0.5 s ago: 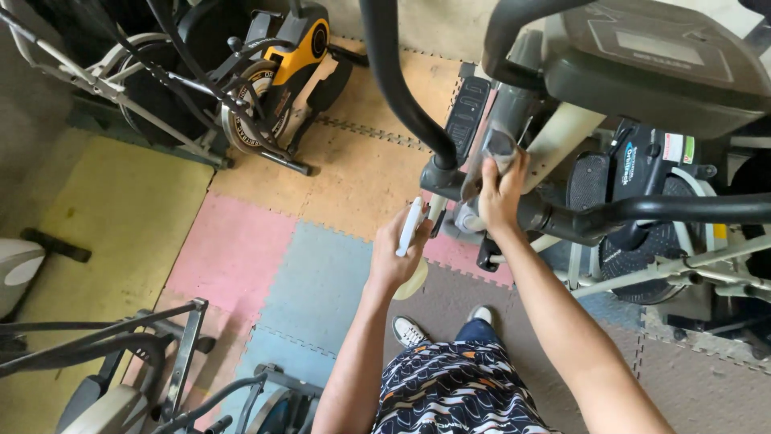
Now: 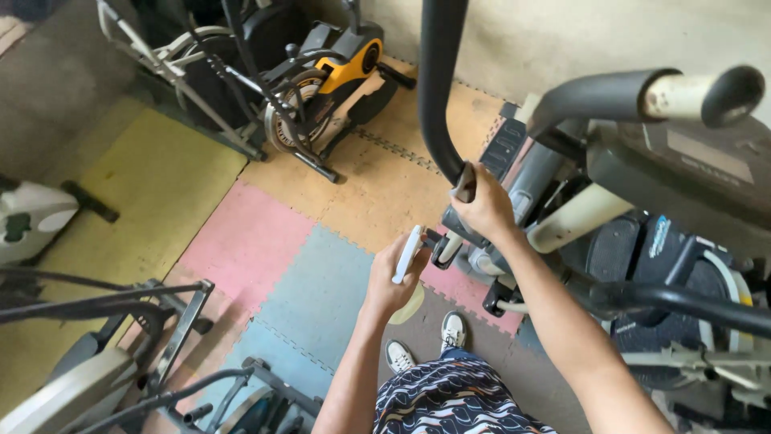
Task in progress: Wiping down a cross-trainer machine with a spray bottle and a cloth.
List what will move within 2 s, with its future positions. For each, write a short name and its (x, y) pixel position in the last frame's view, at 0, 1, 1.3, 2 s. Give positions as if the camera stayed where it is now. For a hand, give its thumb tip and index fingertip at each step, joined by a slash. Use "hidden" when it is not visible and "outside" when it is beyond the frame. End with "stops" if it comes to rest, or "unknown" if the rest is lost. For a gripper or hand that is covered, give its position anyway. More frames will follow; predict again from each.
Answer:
spray bottle with white trigger head: (407, 272) (408, 235) (388, 218) (370, 202)
grey cleaning cloth: (465, 183) (438, 134) (433, 121) (426, 136)
left hand: (426, 253)/(423, 234) (422, 210)/(416, 188) (406, 196)/(403, 172) (390, 184)/(397, 163)
right hand: (452, 193)/(467, 167) (417, 142)/(430, 117) (409, 122)/(427, 100) (408, 135)/(429, 120)

